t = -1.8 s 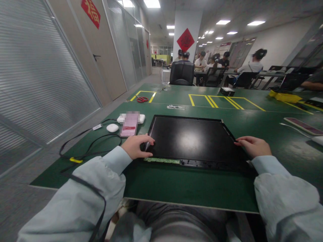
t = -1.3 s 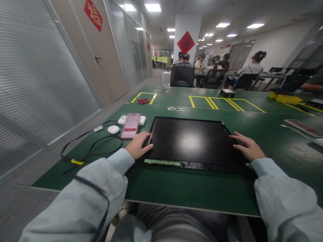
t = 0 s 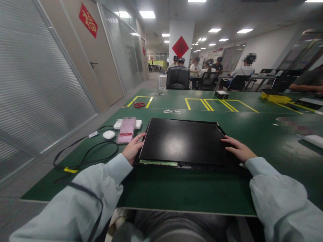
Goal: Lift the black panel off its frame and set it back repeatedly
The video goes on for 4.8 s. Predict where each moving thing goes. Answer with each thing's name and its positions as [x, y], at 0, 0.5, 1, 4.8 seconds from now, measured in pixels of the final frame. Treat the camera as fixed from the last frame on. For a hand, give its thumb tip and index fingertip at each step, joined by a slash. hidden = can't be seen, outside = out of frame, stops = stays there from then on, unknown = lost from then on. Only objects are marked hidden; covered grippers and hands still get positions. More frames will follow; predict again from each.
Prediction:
black flat panel: [185, 140] [185, 139] [184, 138] [250, 129]
left hand: [149, 142]/[146, 134] [145, 143]/[154, 134] [147, 145]/[151, 132] [156, 173]/[161, 149]
right hand: [225, 147]/[220, 142] [225, 147]/[220, 143] [225, 145]/[223, 137] [250, 140]/[262, 141]

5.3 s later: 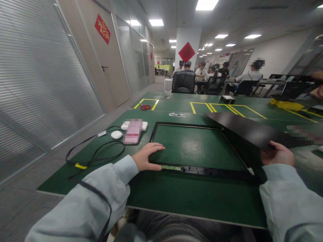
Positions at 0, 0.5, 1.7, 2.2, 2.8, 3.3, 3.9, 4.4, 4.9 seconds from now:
black flat panel: [252, 130] [207, 130] [190, 140] stops
left hand: [161, 169]/[165, 149] [145, 131]/[152, 131] [152, 144]/[154, 133] [157, 146]/[158, 138] stops
right hand: [265, 144]/[272, 142] [255, 141]/[256, 137] [239, 144]/[238, 140] [239, 145]/[239, 142] [238, 146]/[237, 144] [236, 148]/[235, 143] [236, 148]/[234, 144] [234, 147]/[234, 145] [233, 147]/[234, 146]

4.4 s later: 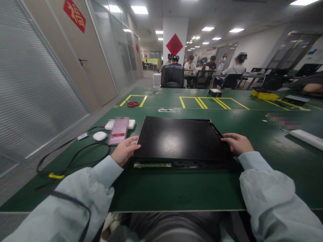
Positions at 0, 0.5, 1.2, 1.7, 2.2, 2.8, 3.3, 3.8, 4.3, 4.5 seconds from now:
left hand: [143, 148]/[142, 138] [144, 147]/[143, 138] [144, 148]/[142, 143] [144, 150]/[143, 145] [140, 148]/[140, 139] [141, 149]/[141, 139] [141, 149]/[140, 142] [138, 149]/[140, 142] [138, 149]/[141, 143] [138, 148]/[143, 142]

